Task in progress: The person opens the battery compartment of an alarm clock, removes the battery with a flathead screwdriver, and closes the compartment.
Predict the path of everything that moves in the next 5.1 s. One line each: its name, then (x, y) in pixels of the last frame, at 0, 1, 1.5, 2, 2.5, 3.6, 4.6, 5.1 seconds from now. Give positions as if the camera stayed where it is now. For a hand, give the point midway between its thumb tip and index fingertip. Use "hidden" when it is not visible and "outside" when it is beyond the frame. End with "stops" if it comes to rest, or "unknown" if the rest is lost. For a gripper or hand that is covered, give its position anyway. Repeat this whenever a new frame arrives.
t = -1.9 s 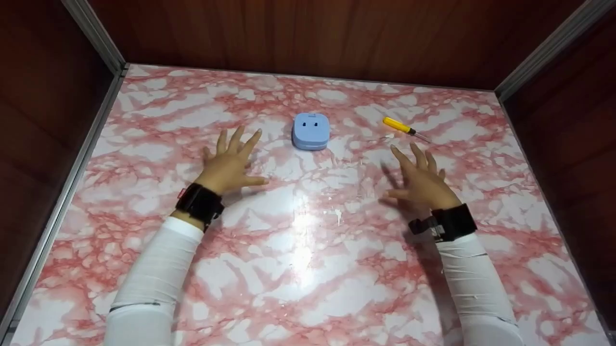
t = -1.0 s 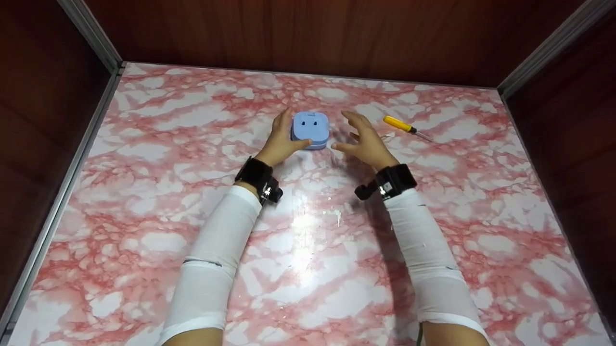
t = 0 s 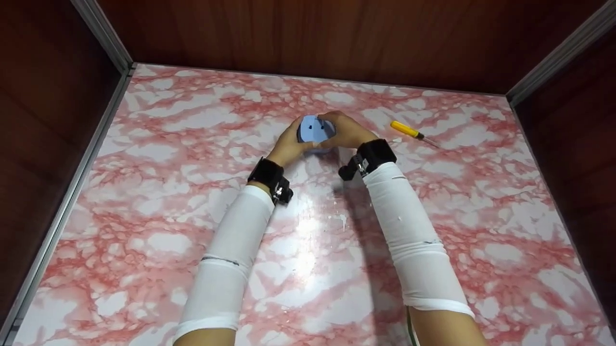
light blue battery cover: (317, 120) (316, 120) (316, 121) (316, 121) (316, 119) (376, 115) (416, 139) (416, 145)
right hand: (323, 130) (323, 132) (324, 120) (326, 117) (329, 113) (390, 109) (421, 136) (424, 139)

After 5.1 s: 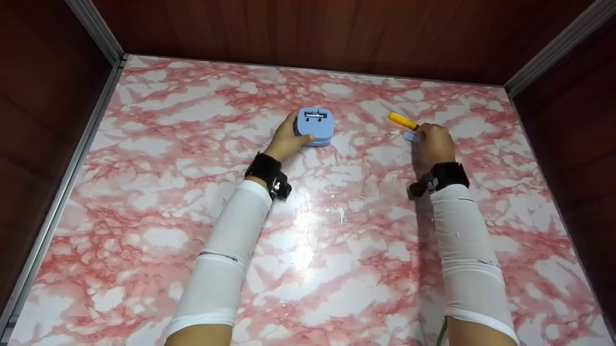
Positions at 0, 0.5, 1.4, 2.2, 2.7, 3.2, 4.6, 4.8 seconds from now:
right hand: (422, 131) (422, 132) (421, 133) (421, 118) (404, 110) (398, 119) unknown

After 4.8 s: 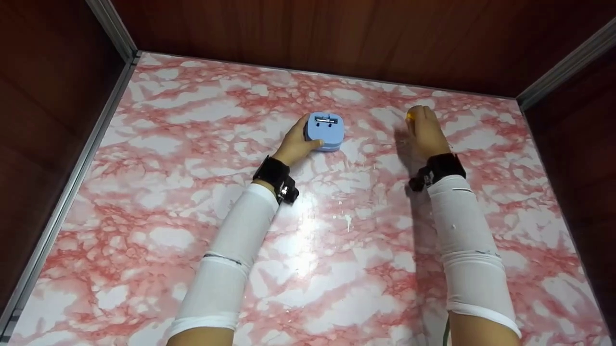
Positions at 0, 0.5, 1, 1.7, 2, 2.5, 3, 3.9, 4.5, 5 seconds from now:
yellow-handled screwdriver: (423, 124) (418, 124) (414, 110) (386, 108) (373, 108) (361, 108) (354, 111) (346, 111) (350, 109) (358, 109)
right hand: (411, 116) (402, 115) (412, 102) (407, 89) (401, 88) (386, 89) (377, 93) (361, 89) (369, 85) (386, 89)

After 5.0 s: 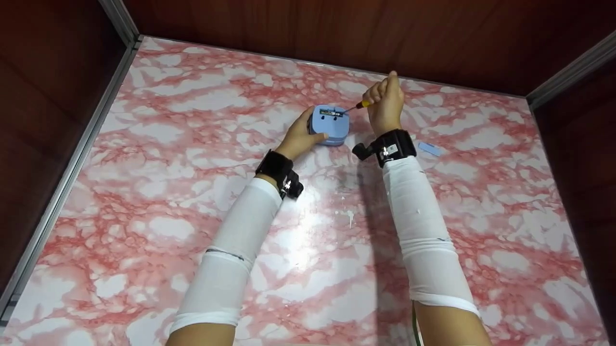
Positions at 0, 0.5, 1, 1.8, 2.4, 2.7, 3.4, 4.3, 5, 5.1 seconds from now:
yellow-handled screwdriver: (365, 103) (371, 108) (372, 114) (372, 111) (372, 111) (371, 111) (367, 106) stops
right hand: (395, 83) (404, 94) (404, 105) (405, 101) (405, 100) (405, 100) (400, 94) (389, 87) stops

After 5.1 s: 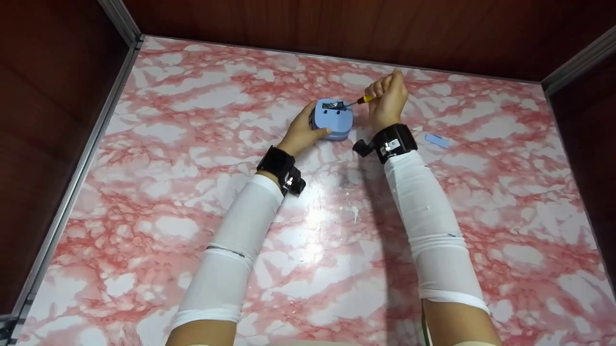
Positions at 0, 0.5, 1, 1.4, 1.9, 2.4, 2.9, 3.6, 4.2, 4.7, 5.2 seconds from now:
yellow-handled screwdriver: (368, 98) (382, 96) (409, 105) (442, 107) hidden hidden hidden (477, 154) (477, 154) (478, 155) (478, 161)
right hand: (397, 79) (415, 75) (433, 84) (451, 92) (466, 106) (477, 123) (476, 141) (461, 153) (458, 153) stops

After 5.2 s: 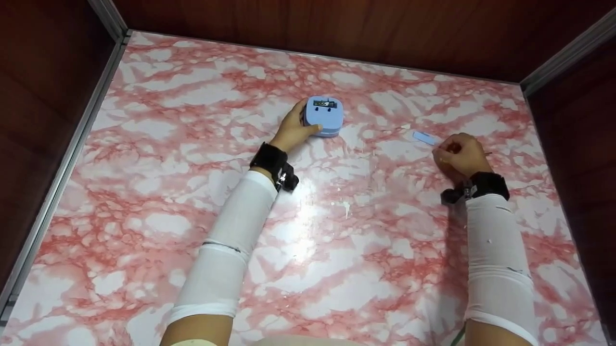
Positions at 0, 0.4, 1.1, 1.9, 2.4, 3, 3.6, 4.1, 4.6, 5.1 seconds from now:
left hand: (319, 110) (318, 109) (319, 109) (318, 109) (319, 110) (317, 108) (320, 112) (324, 117) stops
right hand: (443, 147) (437, 123) (365, 108) (334, 116) (335, 114) (333, 115) (332, 116) (334, 121) stops

